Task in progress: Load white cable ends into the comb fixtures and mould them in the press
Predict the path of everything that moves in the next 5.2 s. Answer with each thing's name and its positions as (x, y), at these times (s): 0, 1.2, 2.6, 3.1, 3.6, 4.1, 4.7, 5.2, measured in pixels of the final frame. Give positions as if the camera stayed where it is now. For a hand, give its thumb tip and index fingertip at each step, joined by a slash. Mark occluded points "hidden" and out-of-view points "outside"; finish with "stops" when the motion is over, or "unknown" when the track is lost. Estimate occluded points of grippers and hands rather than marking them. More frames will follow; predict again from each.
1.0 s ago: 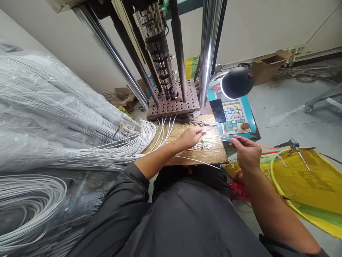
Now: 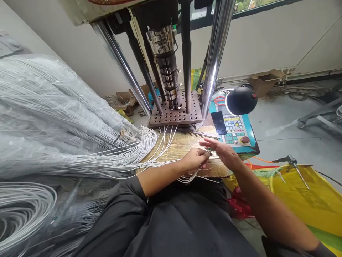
white cables with green-tipped connectors: (191, 171) (181, 166) (183, 168) (184, 167) stops
metal comb fixture: (205, 136) (195, 136) stops
left hand: (213, 154)/(209, 159) (194, 144)/(195, 147) (197, 145)/(195, 148) stops
right hand: (216, 145)/(205, 140) (200, 140)/(196, 137) (201, 141)/(197, 137) (201, 140)/(196, 136) (201, 140)/(196, 137) (199, 140)/(196, 137) stops

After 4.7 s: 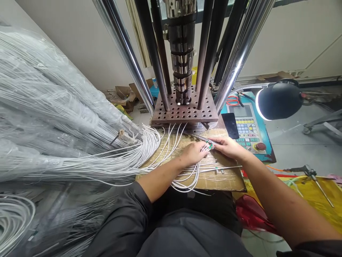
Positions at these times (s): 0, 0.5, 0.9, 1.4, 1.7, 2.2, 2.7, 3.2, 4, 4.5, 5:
white cables with green-tipped connectors: (195, 175) (195, 175) (192, 172) (191, 171) (192, 170) (192, 171) (194, 171) (194, 171) (195, 172) (194, 171) (194, 167)
left hand: (208, 153)/(206, 152) (208, 151)/(205, 152) (204, 145)/(202, 148) (201, 148)/(197, 153) (201, 147)/(200, 148) (200, 146)/(197, 151) (200, 147)/(196, 152) (199, 147)/(195, 151) (200, 147)/(197, 151) (202, 146)/(200, 150) (198, 139)/(197, 145)

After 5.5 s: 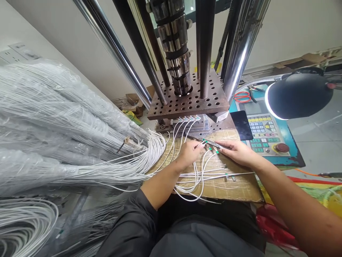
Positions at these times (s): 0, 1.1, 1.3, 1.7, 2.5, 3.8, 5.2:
left hand: (203, 145)/(202, 151) (199, 148)/(194, 154) (199, 148)/(195, 155) (198, 148)/(195, 155) (203, 147)/(200, 151) (196, 145)/(196, 150) (196, 145)/(196, 150)

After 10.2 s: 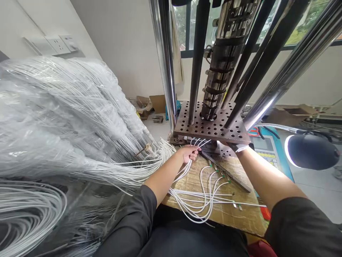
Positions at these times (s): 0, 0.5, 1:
metal comb fixture: hidden (218, 145) (232, 165)

